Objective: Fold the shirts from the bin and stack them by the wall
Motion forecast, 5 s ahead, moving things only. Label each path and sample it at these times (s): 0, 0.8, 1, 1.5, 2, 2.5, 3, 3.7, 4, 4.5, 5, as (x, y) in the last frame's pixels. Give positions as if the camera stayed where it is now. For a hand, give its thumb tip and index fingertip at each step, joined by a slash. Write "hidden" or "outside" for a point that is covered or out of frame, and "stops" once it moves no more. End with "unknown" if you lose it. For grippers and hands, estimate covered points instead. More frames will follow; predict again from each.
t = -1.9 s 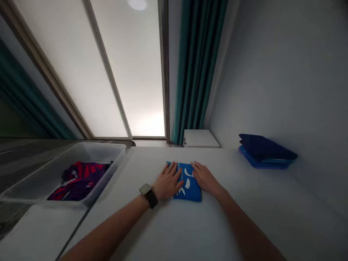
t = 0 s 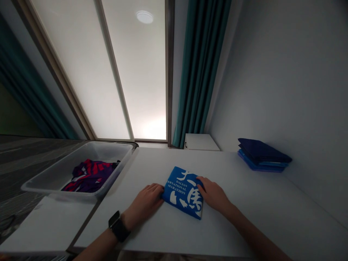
blue marathon shirt with white print: (184, 191) (184, 170) stops
left hand: (163, 200)/(166, 196) (171, 182)/(174, 177) (171, 181)/(173, 178) (171, 180)/(173, 178) (171, 179)/(173, 179) (171, 179)/(173, 179) (171, 180)/(172, 180) (173, 182)/(174, 180) (173, 182)/(175, 182) (169, 180)/(173, 180) (165, 173)/(168, 164)
right hand: (198, 185)/(196, 179) (197, 185)/(194, 180) (198, 183)/(195, 180) (201, 185)/(194, 183) (199, 185)/(193, 183) (198, 183)/(197, 182) (203, 181)/(200, 184) (202, 180)/(199, 179) (202, 180)/(200, 179) (205, 180)/(201, 180) (206, 174)/(201, 167)

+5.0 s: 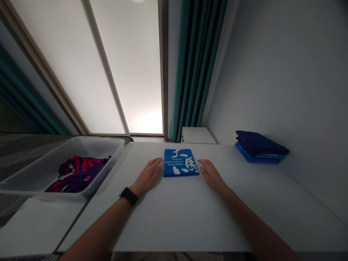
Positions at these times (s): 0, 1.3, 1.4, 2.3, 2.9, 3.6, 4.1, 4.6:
blue marathon shirt with white print: (180, 162) (180, 178) stops
left hand: (160, 168)/(163, 159) (174, 175)/(174, 164) (166, 170)/(166, 160) (170, 177)/(171, 166) (164, 164)/(167, 159) (164, 164)/(166, 165) (164, 162)/(164, 165) (158, 159)/(160, 154)
right hand: (202, 167)/(197, 161) (185, 170)/(185, 162) (191, 167)/(191, 159) (184, 172)/(185, 162) (185, 172)/(184, 163) (165, 190)/(163, 173) (161, 205)/(160, 179) (190, 160)/(187, 154)

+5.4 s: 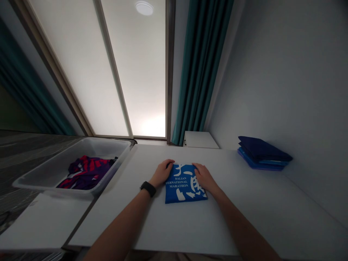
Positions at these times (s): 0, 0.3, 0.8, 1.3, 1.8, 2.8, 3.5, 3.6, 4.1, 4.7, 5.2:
left hand: (172, 164)/(176, 163) (167, 160)/(170, 155) (185, 185)/(185, 171) (170, 162)/(168, 168) (174, 163)/(169, 169) (165, 161)/(167, 159) (172, 181)/(176, 169) (174, 185)/(178, 171) (172, 181)/(177, 170) (171, 181)/(169, 182) (174, 185)/(169, 185)
right hand: (195, 169)/(191, 164) (197, 166)/(193, 160) (191, 173)/(189, 166) (167, 199)/(169, 200) (164, 203)/(166, 203) (182, 180)/(176, 178) (205, 166)/(201, 163) (204, 166)/(200, 163) (203, 166)/(198, 162) (189, 164)/(190, 166) (181, 168)/(183, 166)

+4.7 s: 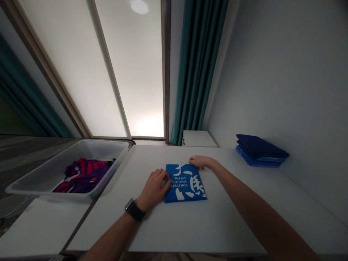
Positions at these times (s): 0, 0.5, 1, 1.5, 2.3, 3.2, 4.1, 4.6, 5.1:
blue marathon shirt with white print: (184, 182) (185, 182) (184, 182) (186, 179) (209, 175) (247, 186) (254, 177) (255, 172) (253, 174)
left hand: (171, 181)/(169, 182) (173, 185)/(168, 185) (169, 166)/(168, 159) (179, 160)/(181, 165) (202, 157)/(203, 163) (240, 165)/(238, 171) (243, 157)/(244, 162) (242, 152)/(243, 155) (244, 156)/(237, 153)
right hand: (188, 164)/(189, 165) (180, 167)/(182, 165) (178, 171)/(180, 171) (183, 165)/(183, 166) (221, 156)/(220, 164) (257, 167)/(256, 173) (268, 164)/(263, 164) (263, 157)/(261, 161) (267, 168)/(269, 165)

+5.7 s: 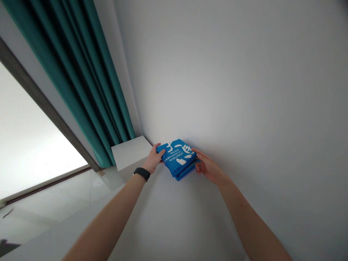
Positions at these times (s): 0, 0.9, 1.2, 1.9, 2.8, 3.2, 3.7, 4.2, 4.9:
left hand: (166, 149)/(162, 144) (166, 148)/(165, 145) (165, 151)/(163, 143) (177, 177)/(181, 164) (169, 171)/(169, 160) (172, 184)/(172, 170) (171, 184)/(169, 169) (164, 164)/(162, 152) (197, 162)/(197, 151)
right hand: (196, 154)/(192, 149) (200, 161)/(197, 152) (197, 162)/(195, 153) (191, 150)/(185, 146) (177, 150)/(173, 144) (168, 152)/(165, 145) (176, 156)/(174, 147) (199, 170)/(196, 160) (200, 173)/(199, 164)

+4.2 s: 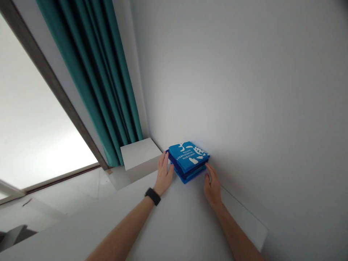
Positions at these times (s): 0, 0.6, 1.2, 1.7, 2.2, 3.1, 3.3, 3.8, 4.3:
left hand: (173, 165)/(171, 153) (206, 165)/(206, 154) (192, 159)/(190, 149) (181, 155)/(179, 148) (172, 178)/(169, 167) (124, 224)/(131, 220) (84, 250)/(95, 242) outside outside
right hand: (208, 173)/(205, 163) (209, 177)/(207, 168) (207, 177)/(207, 169) (208, 177)/(206, 170) (208, 178)/(205, 172) (166, 202)/(164, 198) (138, 213)/(136, 209) outside outside

